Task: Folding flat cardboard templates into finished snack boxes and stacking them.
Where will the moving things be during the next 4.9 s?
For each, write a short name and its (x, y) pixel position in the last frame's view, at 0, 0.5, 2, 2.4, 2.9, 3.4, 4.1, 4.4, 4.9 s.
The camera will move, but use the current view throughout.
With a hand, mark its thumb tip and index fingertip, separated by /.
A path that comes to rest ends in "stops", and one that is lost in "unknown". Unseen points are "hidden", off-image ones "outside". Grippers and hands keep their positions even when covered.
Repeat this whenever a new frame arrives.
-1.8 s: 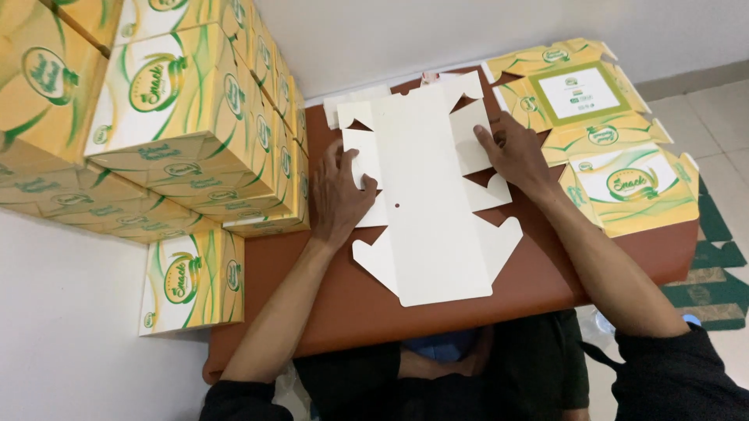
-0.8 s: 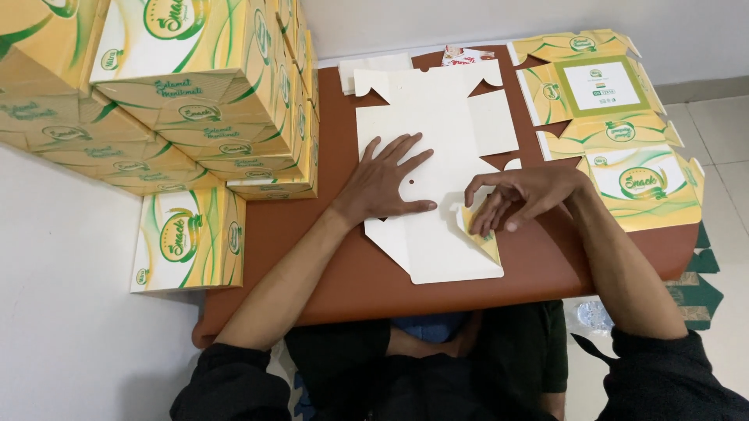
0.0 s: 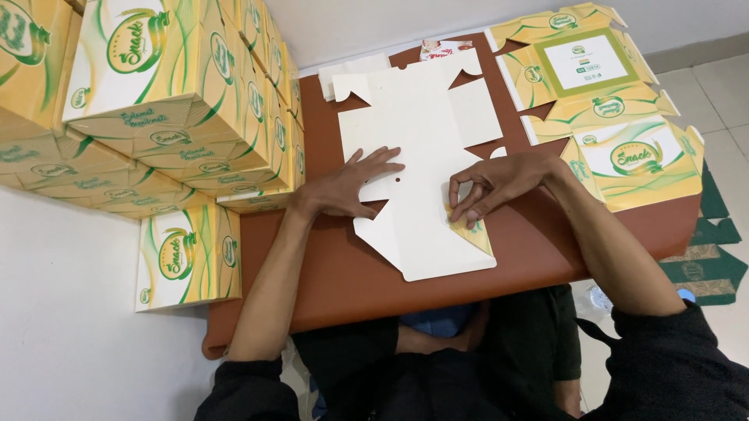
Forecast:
left hand: (376, 217)/(402, 168) (383, 219)/(400, 163) (431, 280)/(403, 252) (427, 268)/(406, 250) (433, 265)/(409, 247) (416, 185)/(389, 196) (373, 144)/(364, 162) (369, 140)/(364, 160) (386, 163)/(390, 168)
right hand: (473, 216)/(458, 206) (463, 211)/(452, 206) (482, 222)/(485, 216) (471, 251)/(480, 232) (463, 254)/(479, 231) (479, 128)/(495, 129) (446, 162)/(440, 156) (443, 180)/(441, 174) (444, 181)/(445, 173)

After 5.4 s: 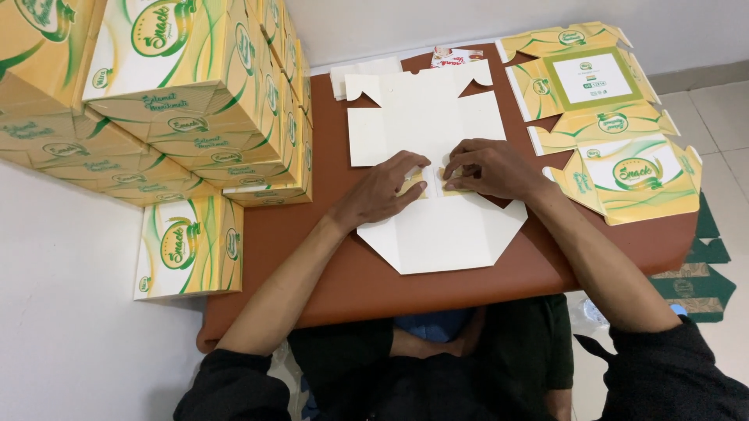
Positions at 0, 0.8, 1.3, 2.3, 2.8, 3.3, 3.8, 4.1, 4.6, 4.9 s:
white and yellow cardboard snack box template: (429, 166) (436, 174) (463, 162) (519, 133) (494, 131) (470, 141) (465, 131) (447, 132) (434, 149) (433, 149)
left hand: (421, 184)/(424, 165) (391, 186)/(408, 156) (398, 186)/(411, 163) (421, 188)/(423, 186) (418, 184)/(425, 181) (390, 158)/(394, 145) (413, 181)/(369, 102) (398, 148)/(364, 114) (397, 164)/(376, 129) (419, 176)/(414, 141)
right hand: (450, 187)/(452, 175) (490, 118)/(506, 108) (534, 93)/(542, 72) (572, 155)/(536, 152) (532, 203)/(520, 181) (520, 218)/(499, 172) (528, 143)/(528, 123) (496, 126)/(525, 89) (470, 148)/(477, 129) (440, 172)/(448, 122)

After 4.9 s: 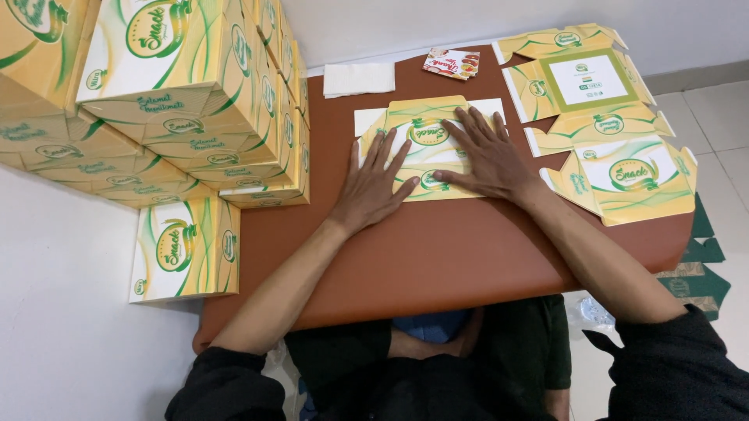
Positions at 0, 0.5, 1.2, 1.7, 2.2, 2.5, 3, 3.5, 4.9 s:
white and yellow cardboard snack box template: (429, 150) (431, 150) (424, 155) (424, 149) (428, 160) (427, 165) (427, 179) (448, 236) (428, 190)
left hand: (416, 177)/(411, 142) (411, 173)/(391, 135) (395, 175)/(361, 128) (394, 167)/(361, 118) (372, 186)/(401, 172) (368, 197)/(403, 184) (450, 219)/(452, 172) (423, 260)/(434, 260) (389, 143)/(391, 128)
right hand: (436, 173)/(445, 123) (442, 164)/(443, 125) (447, 164)/(465, 96) (454, 153)/(465, 93) (496, 173)/(466, 164) (503, 190)/(455, 188) (462, 184)/(457, 182) (462, 178)/(444, 165) (472, 141)/(471, 128)

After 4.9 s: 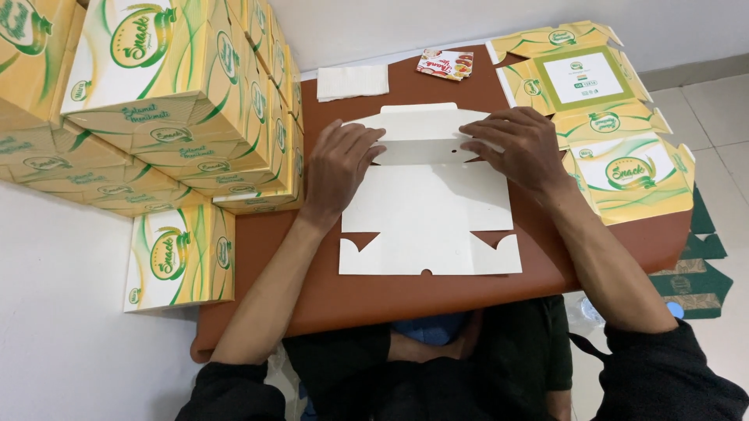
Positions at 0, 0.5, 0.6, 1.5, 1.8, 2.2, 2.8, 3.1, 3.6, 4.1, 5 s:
white and yellow cardboard snack box template: (425, 193) (427, 192) (427, 192) (427, 183) (421, 184) (421, 185) (425, 184) (425, 182) (424, 182) (431, 181) (456, 134)
left hand: (384, 147)/(386, 132) (417, 197)/(423, 176) (424, 215)/(434, 182) (424, 204)/(429, 173) (384, 159)/(377, 161) (372, 148)/(365, 157) (402, 185)/(399, 174) (412, 189)/(407, 184) (385, 188)/(373, 154) (381, 192)/(375, 160) (424, 224)/(428, 200)
right hand: (468, 143)/(466, 130) (485, 129)/(490, 128) (489, 141)/(492, 144) (459, 163)/(450, 148) (444, 197)/(445, 188) (442, 199)/(446, 190) (443, 199)/(447, 188) (443, 196)/(448, 189) (486, 115)/(490, 94) (534, 90)/(515, 109) (494, 163)/(483, 151)

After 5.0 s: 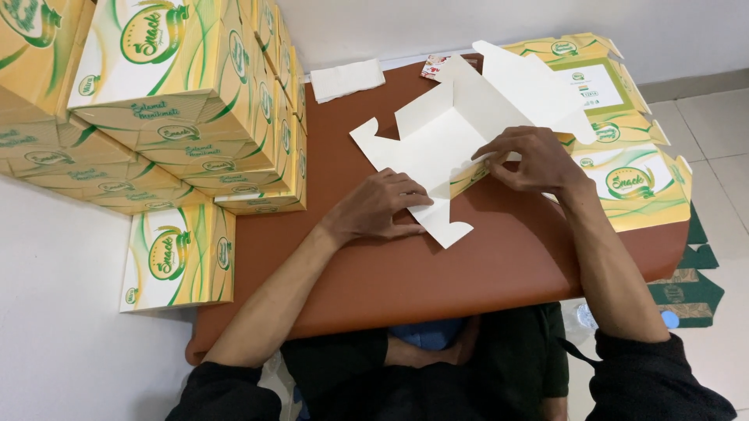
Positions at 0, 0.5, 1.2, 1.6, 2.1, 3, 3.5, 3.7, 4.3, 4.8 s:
white and yellow cardboard snack box template: (456, 138) (451, 141) (453, 141) (453, 140) (449, 136) (438, 132) (435, 131) (436, 131) (430, 146) (430, 166)
left hand: (424, 227)/(427, 203) (399, 180)/(388, 188) (412, 187)/(417, 177) (424, 193)/(422, 178) (405, 173)/(406, 162) (415, 181)/(415, 171) (415, 180)/(416, 169) (416, 180)/(418, 169) (433, 218)/(436, 192) (399, 201)/(420, 173)
right hand: (494, 167)/(483, 156) (455, 184)/(441, 174) (443, 195)/(441, 185) (446, 193)/(440, 186) (523, 176)/(477, 155) (455, 169)/(456, 161) (450, 173)/(455, 165) (443, 177)/(452, 170) (458, 188)/(464, 186) (493, 149)/(481, 138)

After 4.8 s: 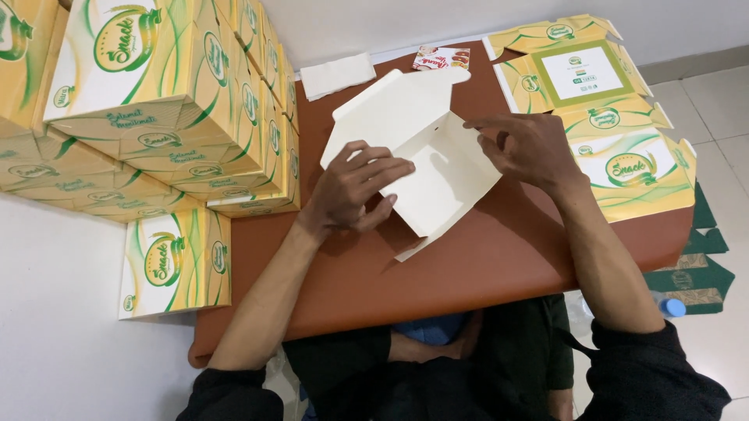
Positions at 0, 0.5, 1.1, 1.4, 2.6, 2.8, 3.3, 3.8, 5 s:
white and yellow cardboard snack box template: (424, 161) (400, 131) (396, 128) (394, 121) (394, 122) (394, 122) (401, 128) (419, 154) (425, 170)
left hand: (392, 198)/(412, 169) (407, 181)/(410, 172) (416, 189)/(421, 150) (385, 167)/(417, 160) (403, 160)/(406, 141) (407, 164)/(413, 142) (412, 175)/(422, 165) (379, 166)/(382, 179) (358, 140)/(369, 132)
right hand: (488, 141)/(476, 131) (457, 189)/(448, 168) (433, 174)/(438, 163) (442, 157)/(449, 139) (428, 174)/(439, 154) (426, 175)/(434, 156) (437, 168)/(450, 136) (463, 173)/(440, 155) (483, 107)/(473, 113)

